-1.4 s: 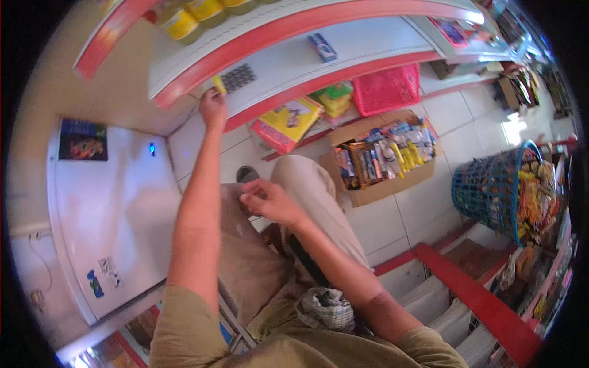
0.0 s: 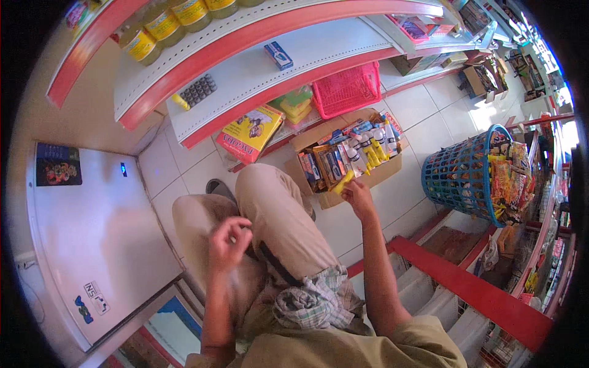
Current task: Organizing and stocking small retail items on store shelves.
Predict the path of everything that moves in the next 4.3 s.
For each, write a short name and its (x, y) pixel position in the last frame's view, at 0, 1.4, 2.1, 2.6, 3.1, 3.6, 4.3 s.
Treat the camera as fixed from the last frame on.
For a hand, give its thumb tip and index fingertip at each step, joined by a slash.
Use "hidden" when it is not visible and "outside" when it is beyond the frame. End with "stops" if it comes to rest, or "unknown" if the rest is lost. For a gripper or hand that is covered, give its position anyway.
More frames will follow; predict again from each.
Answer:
yellow glue stick: (343, 182) (266, 232) (266, 232) (270, 227) (201, 180) (219, 192) (249, 211)
green and white checkered cloth: (313, 302) (158, 294) (188, 364) (166, 351) (179, 262) (240, 237) (254, 247)
left hand: (253, 239)/(250, 229) (163, 296)/(149, 301) (212, 303)/(213, 298) (207, 289)/(209, 280) (190, 282)/(186, 266) (223, 223)/(236, 224) (243, 225)/(256, 224)
right hand: (349, 182)/(346, 179) (266, 258)/(258, 245) (269, 230)/(267, 227) (273, 235)/(273, 230) (207, 192)/(208, 183) (253, 237)/(250, 232) (254, 223)/(250, 212)

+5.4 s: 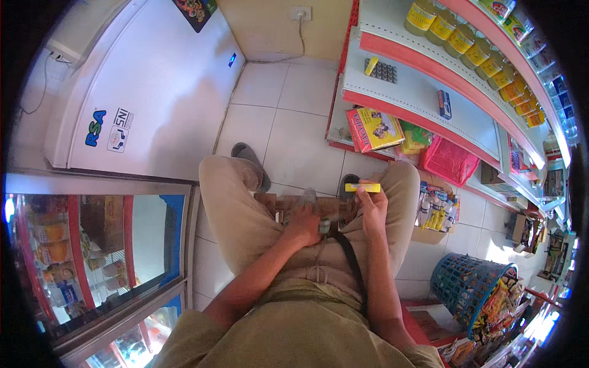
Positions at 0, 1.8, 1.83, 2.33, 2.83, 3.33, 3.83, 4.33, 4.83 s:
gray plastic tube holder tray: (382, 71) (384, 145) (382, 149) (381, 180) (356, 197) (359, 191) (352, 175) (356, 178) (368, 188)
yellow glue stick: (371, 65) (381, 125) (377, 130) (361, 159) (326, 175) (323, 178) (311, 153) (315, 160) (326, 168)
yellow glue stick: (363, 188) (360, 167) (353, 163) (336, 173) (347, 190) (346, 179) (331, 153) (337, 158) (350, 167)
left hand: (316, 230)/(316, 212) (358, 179)/(357, 169) (356, 178)/(356, 168) (339, 191)/(335, 169) (340, 199)/(338, 177) (339, 200)/(335, 139) (333, 175)/(338, 114) (333, 209)/(344, 113) (339, 204)/(362, 121)
right hand: (361, 188)/(363, 181) (395, 153)/(386, 133) (394, 161)/(386, 141) (398, 205)/(386, 187) (373, 216)/(360, 201) (379, 216)/(367, 202) (383, 193)/(372, 179) (389, 196)/(377, 180) (392, 200)/(388, 190)

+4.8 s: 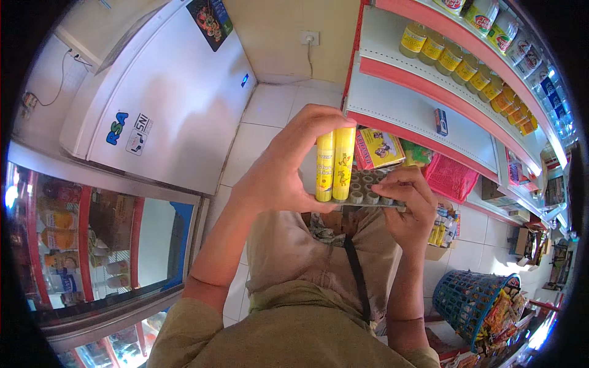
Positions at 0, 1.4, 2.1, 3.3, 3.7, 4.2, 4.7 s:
gray plastic tube holder tray: (362, 187) (379, 179) (375, 187) (374, 103) stops
yellow glue stick: (325, 166) (342, 160) (352, 164) (359, 94) stops
yellow glue stick: (343, 163) (359, 160) (363, 167) (364, 96) stops
left hand: (336, 198)/(352, 125) (361, 152)/(366, 123) (356, 189)/(356, 166) (349, 137)/(347, 135) (337, 157)/(336, 153) (331, 178)/(330, 175) (318, 200)/(317, 199)
right hand: (384, 200)/(379, 188) (398, 197)/(392, 179) (391, 202)/(387, 189) (397, 122)/(396, 116) (431, 231)/(433, 229) (433, 236)/(441, 235) (435, 229)/(441, 229)

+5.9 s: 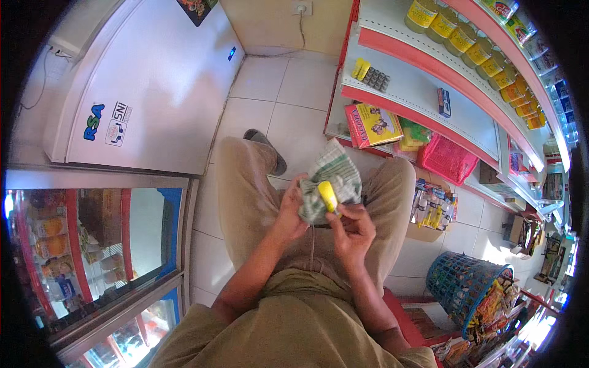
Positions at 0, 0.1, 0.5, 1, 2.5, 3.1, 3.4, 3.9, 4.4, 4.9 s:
gray plastic tube holder tray: (374, 78) (374, 78) (374, 78) (374, 78) (374, 78) (372, 108) (391, 146) (414, 148) (403, 171) (393, 178)
yellow glue stick: (358, 68) (358, 68) (358, 68) (358, 68) (358, 68) (368, 95) (390, 133) (439, 142) (402, 194) (398, 171)
yellow glue stick: (364, 71) (364, 71) (364, 71) (364, 71) (364, 71) (375, 98) (396, 138) (446, 147) (423, 194) (417, 172)
yellow glue stick: (328, 196) (326, 200) (337, 203) hidden (315, 114) (320, 131) (363, 233) (406, 299) (365, 100) (380, 142)
green and white checkered cloth: (329, 179) (319, 188) (342, 216) (327, 213) (314, 216) stops
left hand: (307, 193)/(317, 186) (307, 197)/(318, 188) (352, 224)/(352, 210) (330, 192)/(329, 192) (323, 118)/(325, 117) (326, 145)/(323, 148) (359, 248)/(354, 238) (393, 303)/(398, 297) (373, 131)/(377, 108) (375, 166)/(376, 142)
right hand: (333, 216)/(341, 209) (331, 219)/(334, 213) (347, 228)/(350, 225) (340, 222)/(342, 218) (356, 122)/(359, 107) (384, 117)/(382, 101) (389, 151)/(394, 131) (424, 164)/(428, 140) (421, 186)/(425, 177) (410, 190)/(412, 178)

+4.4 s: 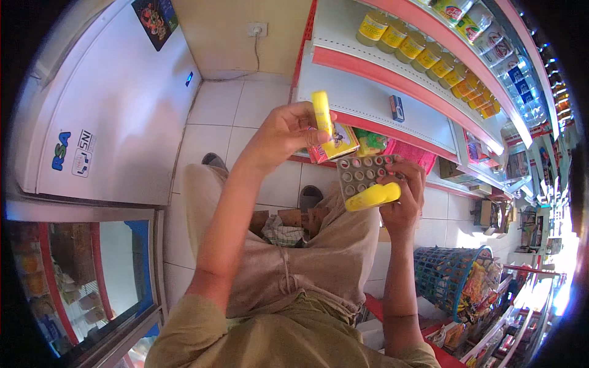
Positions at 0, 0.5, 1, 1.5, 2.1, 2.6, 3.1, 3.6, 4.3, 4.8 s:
gray plastic tube holder tray: (364, 177) (359, 185) (337, 180) (341, 182) (343, 185) (338, 179) (362, 183) (353, 106) (332, 87) (334, 91)
yellow glue stick: (366, 197) (365, 178) (376, 182) (388, 178) (392, 181) (376, 178) (344, 185) (320, 102) (308, 80) (318, 86)
yellow glue stick: (387, 194) (382, 175) hidden hidden hidden hidden (355, 188) (334, 109) (319, 85) (325, 88)
yellow glue stick: (322, 114) (337, 151) (351, 159) (358, 157) (359, 159) (357, 160) (348, 173) (334, 98) (318, 76) (322, 79)
yellow glue stick: hidden hidden hidden hidden hidden hidden hidden (406, 211) (386, 223) (380, 198)
left hand: (331, 142)/(334, 121) (337, 175)/(336, 152) (345, 187)/(348, 164) (348, 193)/(352, 176) (348, 197)/(356, 174) (344, 207)/(356, 170) (354, 204)/(356, 179) (327, 119)/(323, 107) (309, 91)/(301, 70) (276, 245)/(276, 229)
right hand: (384, 188)/(387, 179) (373, 194)/(374, 181) (361, 187)/(370, 173) (364, 185)/(375, 173) (359, 190)/(372, 178) (360, 191)/(374, 177) (378, 200)/(376, 187) (386, 193)/(392, 190) (384, 225)/(388, 227) (380, 210)/(378, 207)

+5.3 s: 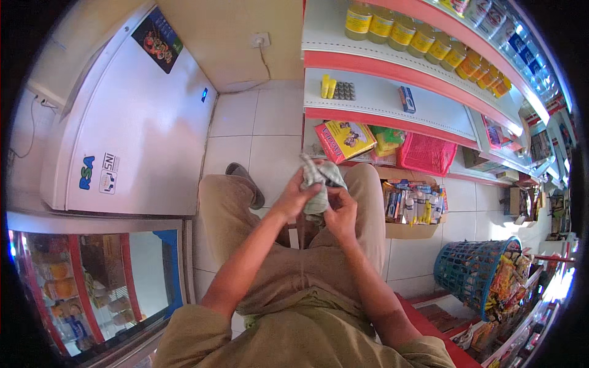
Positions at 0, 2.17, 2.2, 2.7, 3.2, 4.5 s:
gray plastic tube holder tray: (341, 90) (341, 90) (341, 90) (341, 90) (340, 92) (315, 196)
yellow glue stick: (324, 89) (324, 89) (324, 89) (324, 89) (325, 88) (299, 169)
yellow glue stick: (331, 89) (331, 89) (331, 89) (331, 89) (331, 89) (302, 178)
yellow glue stick: (326, 81) (326, 81) (326, 81) (326, 81) (325, 81) (303, 164)
yellow glue stick: hidden (338, 287) (348, 292) (402, 202) (346, 86) (324, 170)
green and white checkered cloth: (318, 182) (295, 233) (297, 234) stops
left hand: (315, 178)/(319, 167) (298, 233)/(301, 211) (300, 239)/(303, 217) (303, 214)/(301, 199) (296, 149)/(294, 148) (314, 165)/(319, 160)
right hand: (323, 196)/(325, 191) (342, 286)/(343, 277) (354, 293)/(355, 283) (388, 214)/(398, 200) (341, 108)/(346, 81) (324, 180)/(326, 170)

